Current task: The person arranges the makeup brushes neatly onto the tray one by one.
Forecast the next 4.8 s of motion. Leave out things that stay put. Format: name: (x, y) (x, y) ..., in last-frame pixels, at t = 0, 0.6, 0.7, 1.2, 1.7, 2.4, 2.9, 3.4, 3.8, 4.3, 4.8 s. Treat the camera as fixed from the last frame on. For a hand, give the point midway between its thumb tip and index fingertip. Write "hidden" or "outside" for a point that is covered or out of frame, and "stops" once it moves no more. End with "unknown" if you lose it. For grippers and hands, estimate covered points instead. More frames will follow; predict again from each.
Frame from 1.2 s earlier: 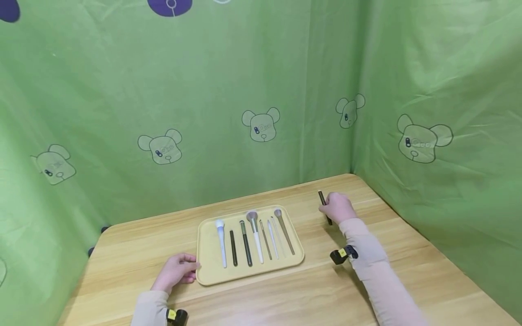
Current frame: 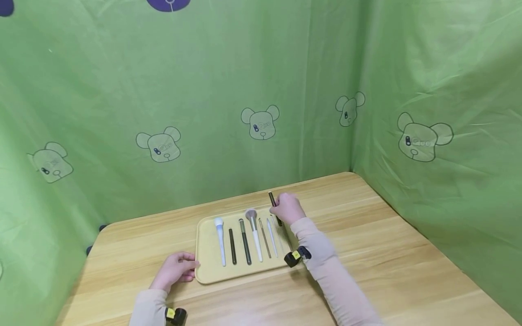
dark brown slim makeup brush: (276, 209) (252, 218) (248, 219) (230, 229) (217, 236) (209, 243) hidden hidden hidden hidden hidden
right hand: (289, 209) (264, 216) (261, 218) (243, 228) (230, 236) (221, 241) stops

